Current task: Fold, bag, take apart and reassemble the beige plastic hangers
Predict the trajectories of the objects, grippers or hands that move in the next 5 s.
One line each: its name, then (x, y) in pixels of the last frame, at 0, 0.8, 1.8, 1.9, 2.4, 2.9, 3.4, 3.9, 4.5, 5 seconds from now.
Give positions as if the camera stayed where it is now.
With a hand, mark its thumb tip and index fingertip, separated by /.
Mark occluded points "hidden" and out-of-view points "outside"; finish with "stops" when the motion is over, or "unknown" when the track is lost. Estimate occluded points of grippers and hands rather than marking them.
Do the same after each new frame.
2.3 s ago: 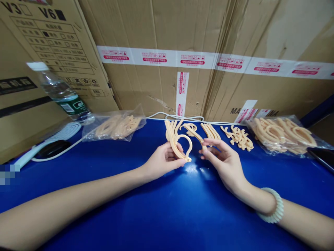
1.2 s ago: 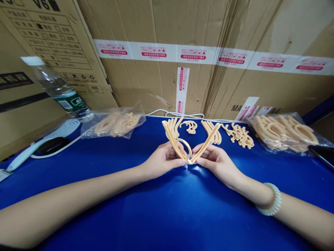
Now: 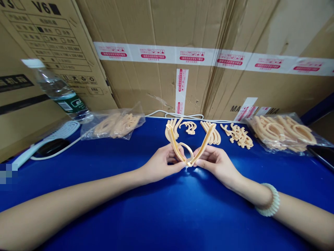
beige plastic hanger (hook and arm): (184, 158) (185, 159) (190, 147) (184, 140) (197, 148) (196, 151) (194, 147) (195, 146) (194, 145) (192, 142)
beige hanger arm: (206, 144) (206, 145) (218, 143) (209, 145) (213, 154) (213, 155) (211, 152) (213, 152) (212, 151) (210, 147)
left hand: (189, 165)/(182, 158) (190, 166)/(182, 159) (180, 146)/(175, 144) (175, 139)/(170, 137) (170, 141)/(165, 140) (170, 154)/(167, 155) (171, 148)/(167, 151) (162, 145)/(165, 147) (165, 149)/(166, 149) (166, 143)/(164, 145)
right hand: (193, 162)/(194, 157) (191, 164)/(193, 159) (202, 150)/(205, 147) (209, 148)/(209, 145) (227, 154)/(226, 154) (227, 155)/(227, 155) (226, 153)/(229, 154) (227, 157)/(237, 156) (228, 151)/(234, 155) (224, 150)/(236, 156)

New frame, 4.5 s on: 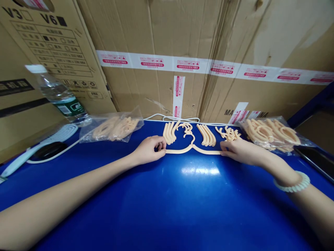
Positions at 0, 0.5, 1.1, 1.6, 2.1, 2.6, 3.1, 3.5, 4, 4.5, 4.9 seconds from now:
left hand: (163, 150)/(163, 151) (163, 145)/(162, 146) (160, 149)/(163, 147) (161, 149)/(164, 147) (155, 141)/(164, 139) (158, 141)/(167, 139) (156, 141)/(168, 141) (156, 142)/(169, 141) (155, 144)/(169, 142) (160, 142)/(170, 141) (161, 141)/(171, 142)
right hand: (222, 152)/(227, 155) (219, 151)/(229, 156) (220, 153)/(232, 162) (218, 151)/(228, 160) (219, 152)/(229, 160) (219, 152)/(229, 161) (219, 152)/(228, 160) (219, 152)/(228, 161) (221, 152)/(229, 161) (203, 137)/(201, 138) (190, 129)/(187, 125)

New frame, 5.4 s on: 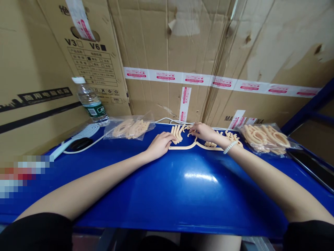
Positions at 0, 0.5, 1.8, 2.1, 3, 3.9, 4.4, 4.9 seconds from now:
beige hanger arm: (172, 130) (171, 131) (181, 144) (178, 149) (178, 153) (179, 149) (179, 147) (178, 144)
beige hanger hook: (192, 130) (194, 121) (200, 140) (204, 143) (200, 144) (202, 146) (201, 147) (196, 145)
left hand: (170, 141)/(176, 141) (170, 141)/(175, 142) (186, 156)/(184, 143) (189, 158)/(180, 158) (187, 158)/(184, 162) (189, 160)/(184, 158) (190, 160)/(185, 152) (190, 160)/(184, 148)
right hand: (192, 133)/(189, 133) (197, 120)/(198, 121) (199, 153)/(204, 145) (197, 155)/(199, 153) (195, 155)/(197, 156) (194, 156)/(197, 156) (193, 157)/(198, 159) (198, 148)/(198, 148)

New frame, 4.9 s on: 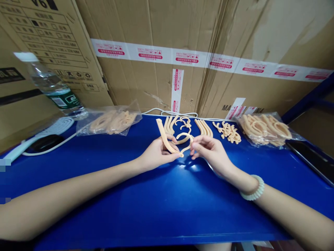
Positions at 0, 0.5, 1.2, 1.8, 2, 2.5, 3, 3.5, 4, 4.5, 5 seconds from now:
beige hanger arm: (165, 139) (166, 140) (158, 143) (155, 142) (154, 143) (160, 146) (164, 149) (163, 150) (163, 142) (165, 138) (176, 142)
beige hanger hook: (188, 139) (196, 161) (186, 145) (185, 137) (180, 139) (174, 149) (177, 151) (178, 145) (180, 139) (187, 123) (191, 131)
beige hanger arm: (200, 127) (199, 126) (204, 129) (191, 133) (200, 126) (197, 141) (196, 147) (195, 146) (199, 138) (207, 138) (204, 141)
left hand: (182, 157)/(175, 143) (180, 158)/(175, 144) (179, 154)/(181, 153) (180, 152)/(180, 146) (180, 150)/(179, 148) (180, 160)/(181, 157) (181, 164)/(181, 162) (182, 164)/(180, 162) (181, 155)/(179, 152) (169, 135)/(163, 135) (171, 144)/(165, 147)
right hand: (191, 145)/(191, 144) (203, 136)/(199, 137) (206, 125)/(204, 126) (203, 137)/(203, 134) (201, 140)/(205, 128) (187, 156)/(187, 147) (185, 160)/(186, 156) (184, 161)/(185, 155) (185, 154)/(188, 150) (211, 138)/(214, 137) (217, 150)/(220, 149)

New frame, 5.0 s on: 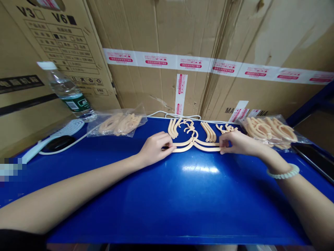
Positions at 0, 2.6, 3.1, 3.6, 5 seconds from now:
left hand: (175, 145)/(170, 149) (164, 136)/(171, 136) (161, 136)/(169, 135) (160, 137)/(172, 134) (163, 138)/(172, 138)

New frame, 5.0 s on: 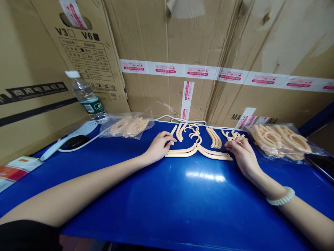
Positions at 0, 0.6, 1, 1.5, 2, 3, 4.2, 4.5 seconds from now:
beige hanger arm: (173, 131) (170, 131) (174, 130) (176, 127) (188, 140) (173, 135) (173, 147) (170, 154)
beige hanger hook: (195, 128) (195, 128) (195, 128) (195, 128) (195, 128) (195, 128) (195, 121) (208, 150)
left hand: (168, 142)/(176, 142) (168, 142)/(174, 142) (170, 138)/(175, 140) (175, 137)/(179, 135) (185, 152)/(187, 152) (185, 153)/(181, 147) (192, 162)/(185, 158) (189, 162)/(182, 160)
right hand: (229, 140)/(236, 142) (230, 141)/(238, 143) (230, 142)/(235, 143) (229, 141)/(233, 143) (218, 150)/(218, 148) (214, 155)/(214, 150) (197, 126)/(203, 129) (199, 159)/(202, 159)

